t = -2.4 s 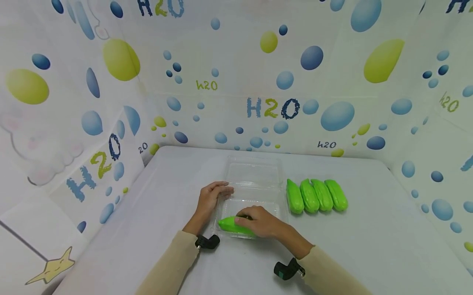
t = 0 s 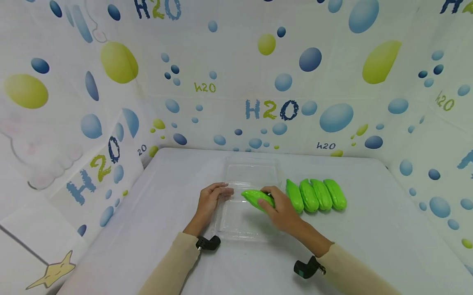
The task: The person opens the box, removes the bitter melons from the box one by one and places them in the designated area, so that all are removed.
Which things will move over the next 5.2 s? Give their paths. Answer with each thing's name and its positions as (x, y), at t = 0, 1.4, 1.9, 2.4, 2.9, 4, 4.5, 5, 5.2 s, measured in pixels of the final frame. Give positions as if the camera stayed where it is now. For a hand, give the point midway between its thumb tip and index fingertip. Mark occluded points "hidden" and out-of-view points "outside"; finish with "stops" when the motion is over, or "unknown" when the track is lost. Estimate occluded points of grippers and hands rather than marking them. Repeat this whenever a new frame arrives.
green bitter melon: (259, 199) (289, 186) (303, 182) (315, 179) (327, 177) (341, 177) (347, 179) (350, 181) (351, 183)
right hand: (254, 196) (285, 183) (298, 178) (311, 176) (323, 174) (339, 175) (344, 177) (348, 179) (348, 181)

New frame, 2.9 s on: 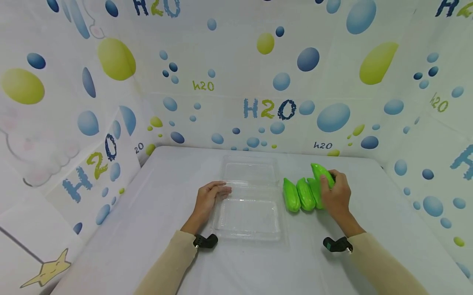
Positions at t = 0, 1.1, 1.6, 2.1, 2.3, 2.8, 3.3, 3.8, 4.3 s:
green bitter melon: (324, 176) (337, 177) (343, 178) (347, 180) (347, 182) (345, 187) stops
right hand: (320, 174) (336, 175) (340, 176) (345, 178) (345, 180) (342, 184) stops

